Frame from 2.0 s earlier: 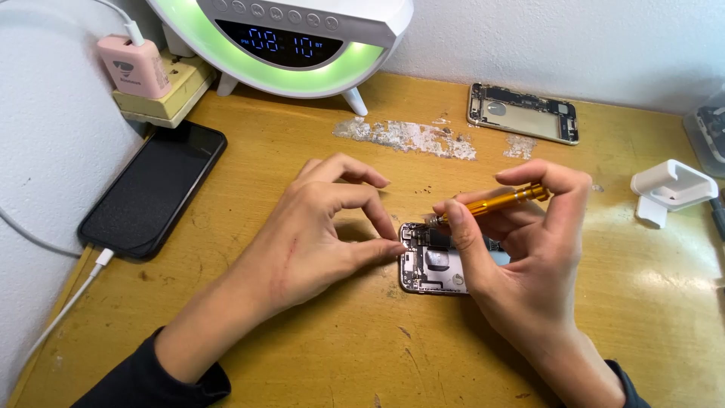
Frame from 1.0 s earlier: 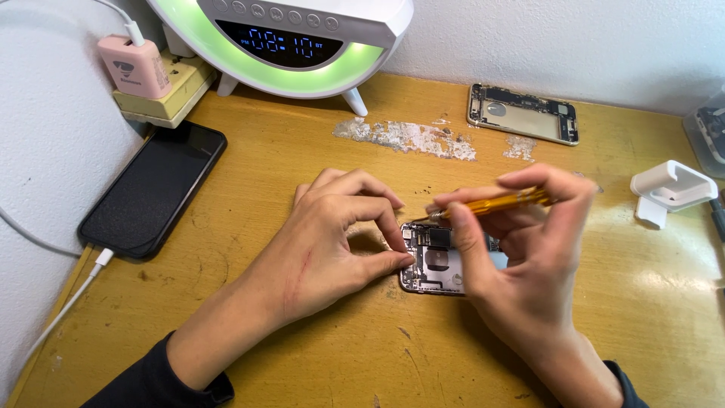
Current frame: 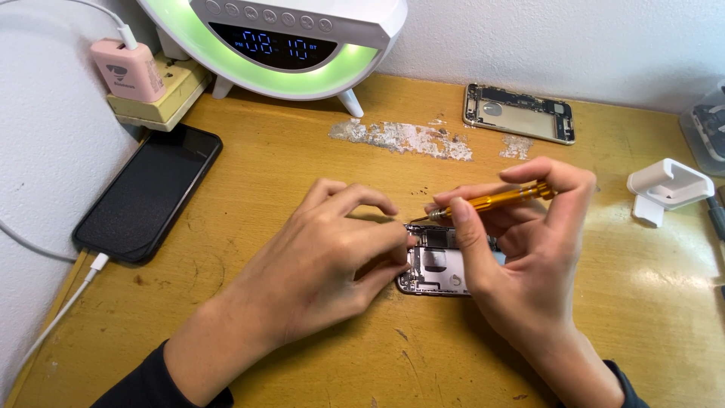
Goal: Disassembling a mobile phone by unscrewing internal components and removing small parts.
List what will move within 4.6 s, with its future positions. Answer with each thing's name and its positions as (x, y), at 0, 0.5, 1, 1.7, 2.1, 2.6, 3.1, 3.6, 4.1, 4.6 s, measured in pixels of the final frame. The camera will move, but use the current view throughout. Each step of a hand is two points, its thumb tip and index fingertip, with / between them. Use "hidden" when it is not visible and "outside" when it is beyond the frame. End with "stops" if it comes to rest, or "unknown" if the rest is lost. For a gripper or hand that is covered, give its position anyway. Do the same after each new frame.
gold precision screwdriver: (489, 201) (477, 209) (475, 210) (428, 200) (426, 202) (428, 198) (431, 200) (452, 203) (508, 209) (476, 223)
left hand: (403, 273)/(403, 255) (401, 269)/(391, 263) (399, 269)/(391, 265) (395, 264)/(391, 257) (397, 264)/(384, 262) (402, 265)/(393, 261) (404, 264)/(393, 258) (408, 263)/(399, 256) (405, 246)/(400, 245) (405, 246)/(395, 245)
right hand: (453, 204)/(510, 184) (442, 217)/(490, 195) (441, 218)/(486, 193) (402, 211)/(404, 139) (408, 208)/(391, 157) (409, 209)/(403, 129) (406, 201)/(410, 137) (424, 220)/(475, 136) (459, 209)/(561, 152) (430, 232)/(510, 168)

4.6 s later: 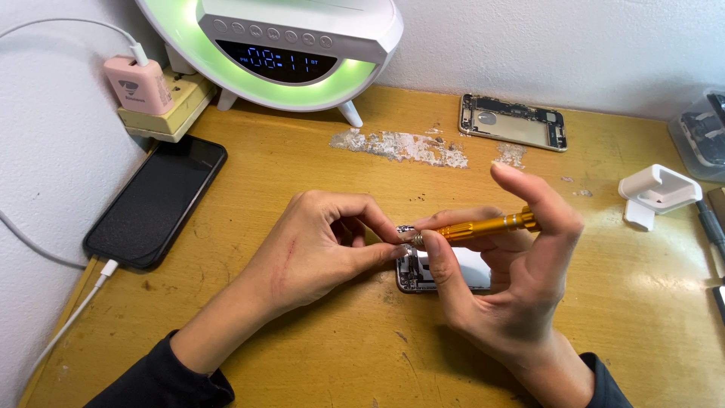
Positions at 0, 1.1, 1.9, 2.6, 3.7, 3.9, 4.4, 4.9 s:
gold precision screwdriver: (471, 228) (466, 227) (466, 227) (453, 221) (440, 227) (438, 225) (421, 221) (417, 228)
opened phone with logic board and silver interior: (460, 262) (460, 262) (460, 262) (458, 260) (457, 261) (457, 261) (456, 258) (444, 254)
left hand: (405, 251)/(395, 251) (403, 250)/(394, 247) (404, 247)/(396, 248) (408, 273)/(401, 228) (408, 273)/(400, 230) (412, 271)/(403, 225) (406, 272)/(401, 222) (417, 276)/(394, 223)
right hand: (428, 237)/(502, 176) (425, 233)/(491, 182) (428, 230)/(494, 179) (418, 229)/(466, 168) (414, 232)/(448, 184) (419, 235)/(440, 168) (403, 228)/(400, 185) (381, 227)/(396, 184)

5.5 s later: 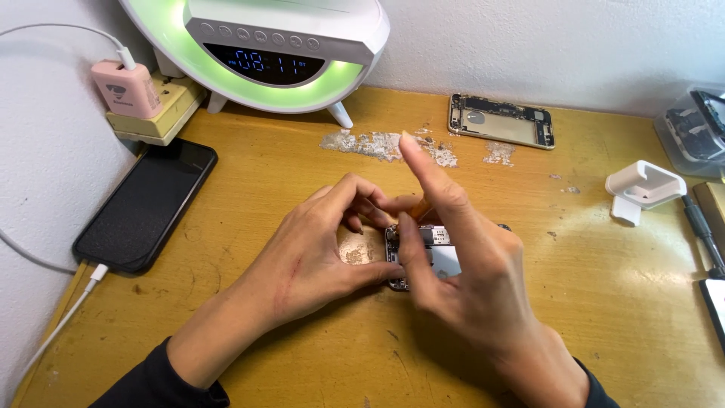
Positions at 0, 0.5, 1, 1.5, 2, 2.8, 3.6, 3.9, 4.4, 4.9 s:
gold precision screwdriver: (417, 212) (417, 211) (414, 225) (440, 205) (457, 186) (467, 197) (457, 205) (457, 205) (453, 206) (474, 194)
left hand: (410, 272)/(384, 213) (402, 272)/(383, 213) (406, 273)/(382, 217) (405, 276)/(383, 210) (397, 272)/(379, 202) (388, 240)/(382, 204) (390, 234)/(389, 228) (388, 233)/(389, 228) (388, 234)/(387, 230) (382, 243)/(388, 212)
right hand: (407, 218)/(413, 143) (390, 217)/(417, 143) (377, 226)/(397, 180) (412, 212)/(453, 146) (429, 197)/(462, 171) (444, 200)/(487, 176) (435, 209)/(476, 182) (434, 210)/(473, 181) (432, 211)/(470, 183) (450, 198)/(498, 150)

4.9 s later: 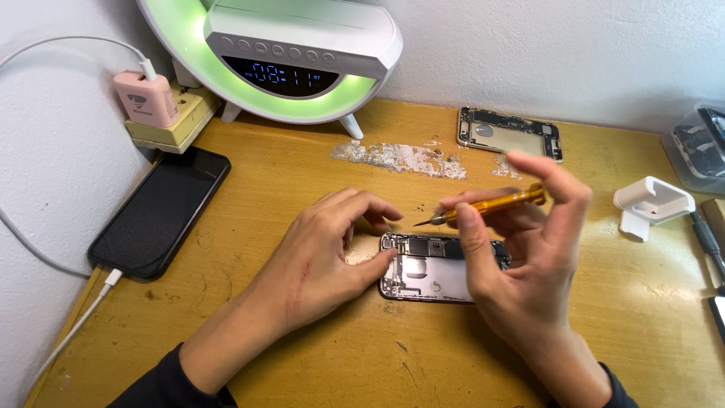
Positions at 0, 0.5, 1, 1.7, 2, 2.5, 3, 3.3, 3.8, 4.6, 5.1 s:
gold precision screwdriver: (485, 206) (475, 211) (467, 213) (449, 213) (447, 216) (459, 221) (456, 222) (453, 225) (475, 201) (475, 201) (473, 213)
opened phone with logic board and silver interior: (445, 269) (420, 271) stops
left hand: (391, 253)/(397, 222) (394, 256)/(397, 231) (397, 258)/(395, 234) (400, 258)/(395, 235) (406, 261)/(399, 241) (405, 261)/(402, 244) (404, 261)/(401, 243) (409, 260)/(405, 242) (401, 261)/(397, 238) (402, 258)/(397, 234) (401, 247)/(397, 230)
right hand: (460, 210)/(508, 165) (450, 217)/(488, 166) (441, 222)/(473, 173) (424, 223)/(433, 178) (433, 221)/(431, 179) (421, 222)/(442, 192) (421, 225)/(439, 187) (419, 229)/(432, 194) (442, 214)/(493, 157) (442, 213)/(485, 186) (443, 225)/(493, 197)

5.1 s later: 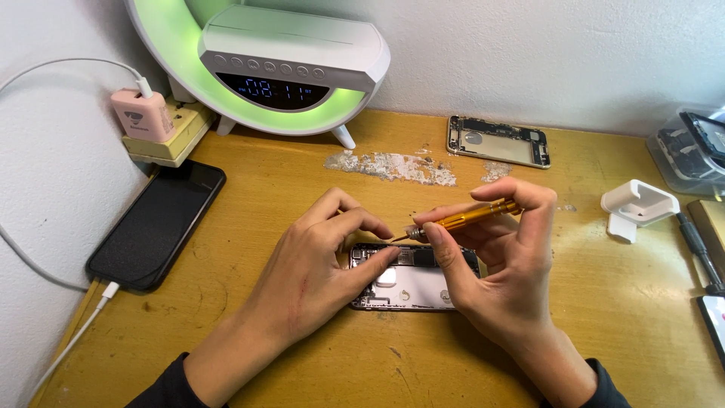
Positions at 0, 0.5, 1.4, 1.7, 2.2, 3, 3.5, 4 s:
gold precision screwdriver: (460, 220) (458, 221) (449, 225) (460, 221) (484, 223) (466, 225) (459, 229) (457, 229)
right hand: (431, 232)/(478, 204) (426, 234)/(472, 206) (417, 240)/(464, 209) (429, 233)/(476, 200) (453, 234)/(496, 177) (444, 240)/(454, 185) (433, 240)/(450, 199) (427, 239)/(441, 192)

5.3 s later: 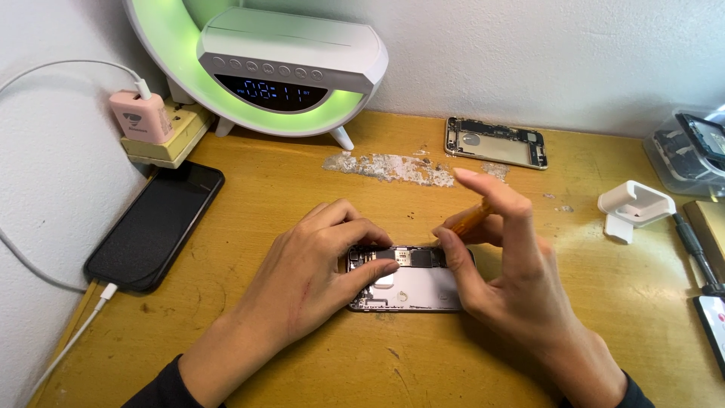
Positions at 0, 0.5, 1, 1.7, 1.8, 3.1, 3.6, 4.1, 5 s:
gold precision screwdriver: (467, 223) (453, 213) (453, 215) (467, 231) (467, 231) (470, 235) (469, 236) (486, 224) (486, 232)
right hand: (442, 239)/(466, 177) (438, 225)/(472, 216) (436, 227)/(469, 219) (442, 239)/(494, 223) (441, 239)/(493, 222) (446, 238)/(492, 219) (445, 238)/(489, 216) (458, 227)/(502, 195) (460, 228)/(485, 193)

